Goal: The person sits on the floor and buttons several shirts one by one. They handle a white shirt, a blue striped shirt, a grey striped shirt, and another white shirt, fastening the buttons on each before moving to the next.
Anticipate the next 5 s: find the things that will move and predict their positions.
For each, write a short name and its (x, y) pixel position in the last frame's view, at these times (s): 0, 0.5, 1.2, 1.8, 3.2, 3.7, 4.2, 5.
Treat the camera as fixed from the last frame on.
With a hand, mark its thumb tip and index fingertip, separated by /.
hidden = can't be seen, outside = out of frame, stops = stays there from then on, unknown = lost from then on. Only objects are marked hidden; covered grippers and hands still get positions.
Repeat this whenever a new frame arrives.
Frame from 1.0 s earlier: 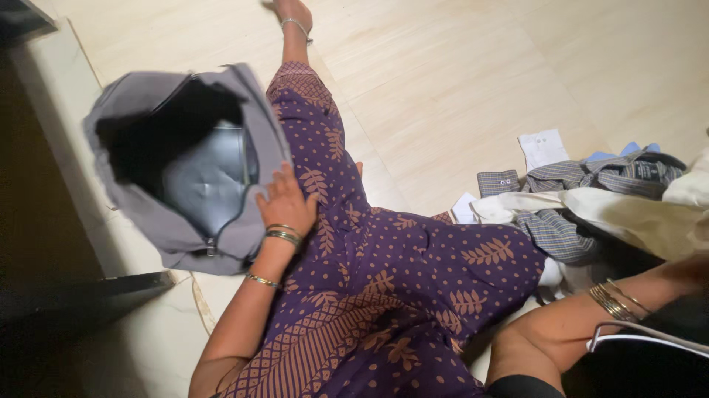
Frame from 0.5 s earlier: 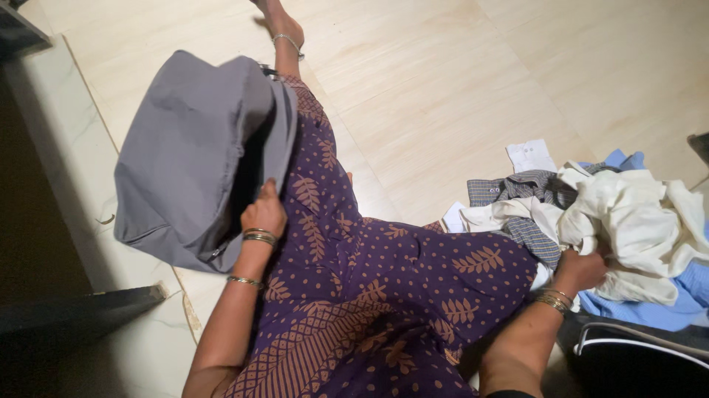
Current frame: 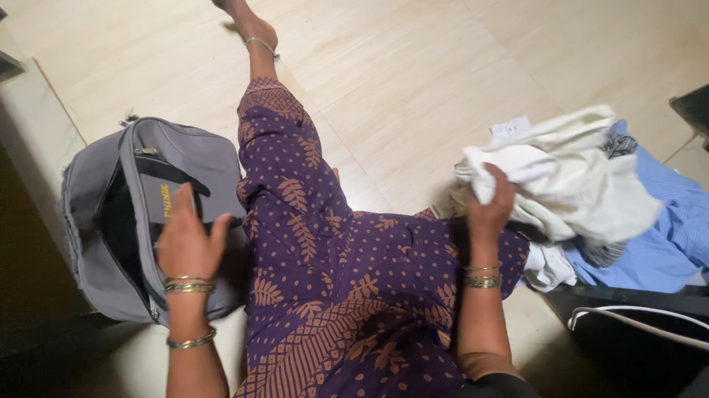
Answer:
white long-sleeved shirt: (565, 182) (323, 194) (312, 191) (313, 199) (405, 204) (387, 211) (380, 102) (378, 96)
left hand: (227, 217)/(180, 186) (321, 214)/(297, 186) (281, 210)/(291, 198) (301, 246)/(293, 200) (260, 162)/(262, 156) (36, 80)/(15, 71) outside (356, 197)/(351, 166)
right hand: (470, 186)/(487, 166) (358, 259)/(344, 214) (354, 245)/(346, 218) (402, 236)/(401, 209) (598, 183)/(598, 174) unknown

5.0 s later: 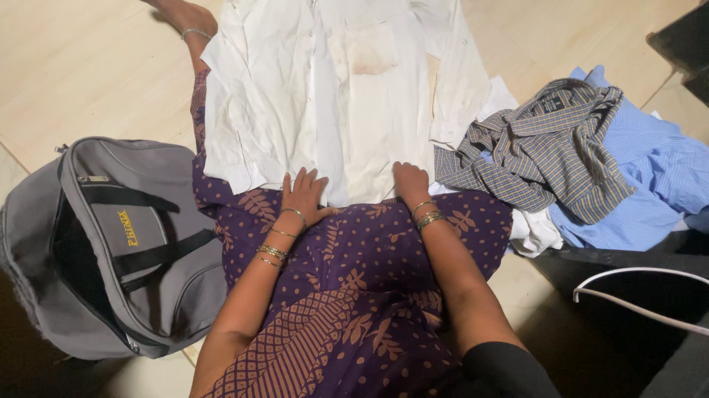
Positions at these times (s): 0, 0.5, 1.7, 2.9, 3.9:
left hand: (334, 212)/(324, 179) (312, 226)/(312, 215) (339, 177)/(339, 176) (338, 188)/(338, 179) (337, 184)/(336, 179)
right hand: (400, 176)/(398, 169) (424, 202)/(427, 177) (368, 177)/(373, 166) (349, 184)/(344, 169) (345, 190)/(344, 167)

